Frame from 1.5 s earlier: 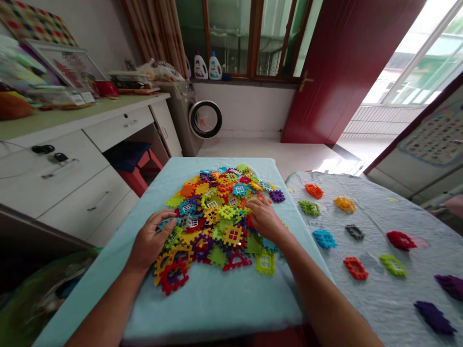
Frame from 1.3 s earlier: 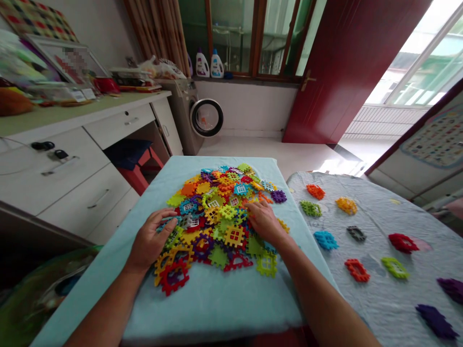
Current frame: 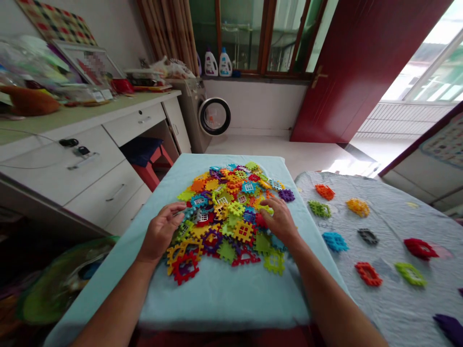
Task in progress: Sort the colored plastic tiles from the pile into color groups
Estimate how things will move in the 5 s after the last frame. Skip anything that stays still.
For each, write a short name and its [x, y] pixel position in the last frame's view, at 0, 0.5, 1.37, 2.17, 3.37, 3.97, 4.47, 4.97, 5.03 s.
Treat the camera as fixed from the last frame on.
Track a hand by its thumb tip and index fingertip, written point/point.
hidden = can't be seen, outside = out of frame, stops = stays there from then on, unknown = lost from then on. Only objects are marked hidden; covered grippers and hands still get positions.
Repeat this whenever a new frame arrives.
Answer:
lime green grid tile: hidden [235, 208] [306, 217] [298, 223] [410, 270] [413, 272] [415, 274] stops
right hand: [261, 208]/[258, 207] [234, 215]/[238, 202] [310, 222]/[297, 211] [304, 228]/[295, 215] [404, 269]/[417, 266] [383, 242]/[394, 233] [281, 216]/[277, 210] [291, 216]/[285, 215] [293, 217]/[287, 215]

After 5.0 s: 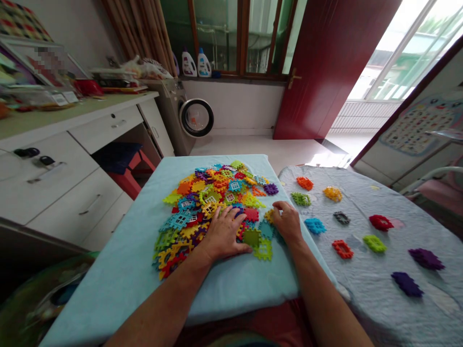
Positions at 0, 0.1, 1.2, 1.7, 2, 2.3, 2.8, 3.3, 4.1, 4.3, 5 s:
left hand: [252, 250]/[247, 217] [251, 248]/[247, 217] [242, 218]/[240, 206] [248, 222]/[247, 210] [235, 212]/[234, 197] [205, 197]/[198, 187] [216, 199]/[214, 192] [213, 205]/[220, 194] [191, 193]/[198, 194] [194, 197]/[195, 194] [197, 260]/[193, 220]

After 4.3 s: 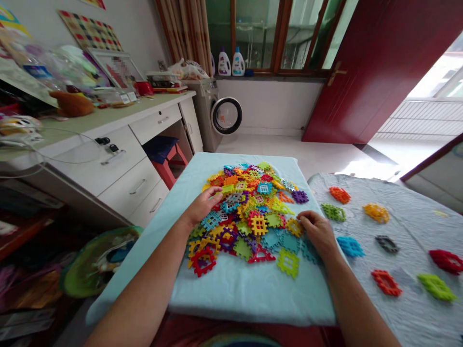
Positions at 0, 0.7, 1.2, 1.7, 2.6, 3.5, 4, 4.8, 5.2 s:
lime green window tile: [288, 262] [288, 262] [288, 262] [288, 262] [288, 262] [288, 262] [286, 262] [289, 264] [296, 251]
left hand: [224, 194]/[223, 191] [221, 255]/[219, 216] [232, 225]/[226, 200] [213, 247]/[211, 210] [223, 232]/[213, 204] [222, 221]/[220, 206] [218, 210]/[218, 208] [215, 211]/[224, 206] [252, 228]/[253, 221]
right hand: [300, 218]/[297, 218] [301, 218]/[296, 219] [300, 219]/[296, 219] [310, 221]/[303, 219] [293, 246]/[301, 224] [297, 242]/[289, 227] [293, 246]/[277, 235] [283, 270]/[282, 252] [298, 251]/[292, 237]

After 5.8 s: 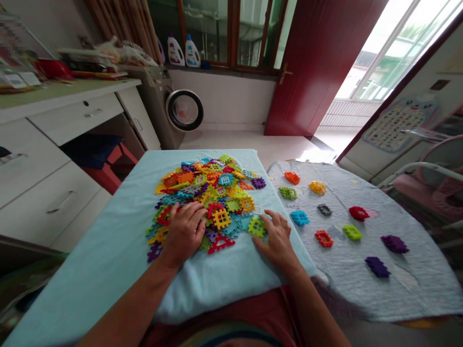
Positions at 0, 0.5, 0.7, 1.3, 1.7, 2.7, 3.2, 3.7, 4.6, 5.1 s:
lime green window tile: [258, 227] [300, 217] [332, 222] [352, 231] [349, 230] [353, 233] stops
left hand: [204, 218]/[208, 212] [199, 216]/[198, 206] [198, 217]/[199, 206] [199, 217]/[198, 206] [199, 217]/[198, 206] [189, 214]/[193, 209] [186, 213]/[186, 205] [185, 213]/[188, 206] [185, 213]/[177, 200] [179, 210]/[173, 199]
right hand: [256, 236]/[258, 217] [295, 222]/[301, 211] [326, 223]/[332, 217] [349, 230]/[360, 229] [347, 232]/[358, 228] [269, 225]/[267, 220] stops

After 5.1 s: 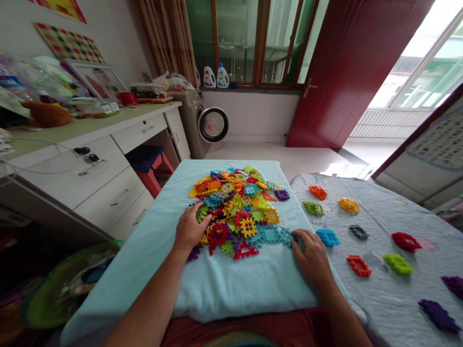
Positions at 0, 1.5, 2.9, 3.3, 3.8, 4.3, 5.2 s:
lime green tile with white window: [203, 214] [208, 231] [199, 239] [211, 229] [283, 231] [368, 249] [396, 259]
left hand: [209, 214]/[204, 204] [204, 206]/[208, 206] [195, 204]/[200, 208] [195, 205]/[198, 207] [202, 213]/[198, 207] stops
right hand: [293, 240]/[291, 235] [292, 237]/[290, 231] [200, 252]/[198, 230] [210, 240]/[210, 218] [278, 240]/[282, 220] [359, 249]/[367, 245] [389, 253]/[406, 254]

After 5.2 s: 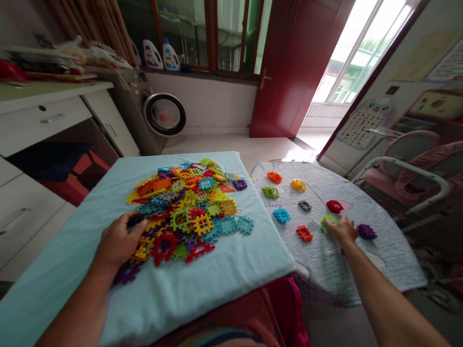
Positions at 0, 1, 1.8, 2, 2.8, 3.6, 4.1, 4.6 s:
green square tile: [214, 209] [214, 209] [217, 204] [222, 202] [227, 204] [236, 210] [248, 195] [272, 192]
left hand: [146, 220]/[141, 214] [137, 217]/[136, 211] [140, 219]/[137, 212] [141, 219]/[139, 213] [143, 219]/[141, 213] [141, 221]/[138, 214] [146, 221]/[144, 214] [145, 221]/[143, 215]
right hand: [325, 219]/[335, 216] [224, 216]/[218, 202] [222, 208]/[217, 207] [226, 205]/[226, 197] [234, 202]/[234, 201] [230, 210]/[237, 200] [244, 201]/[248, 188] [282, 192]/[284, 190]

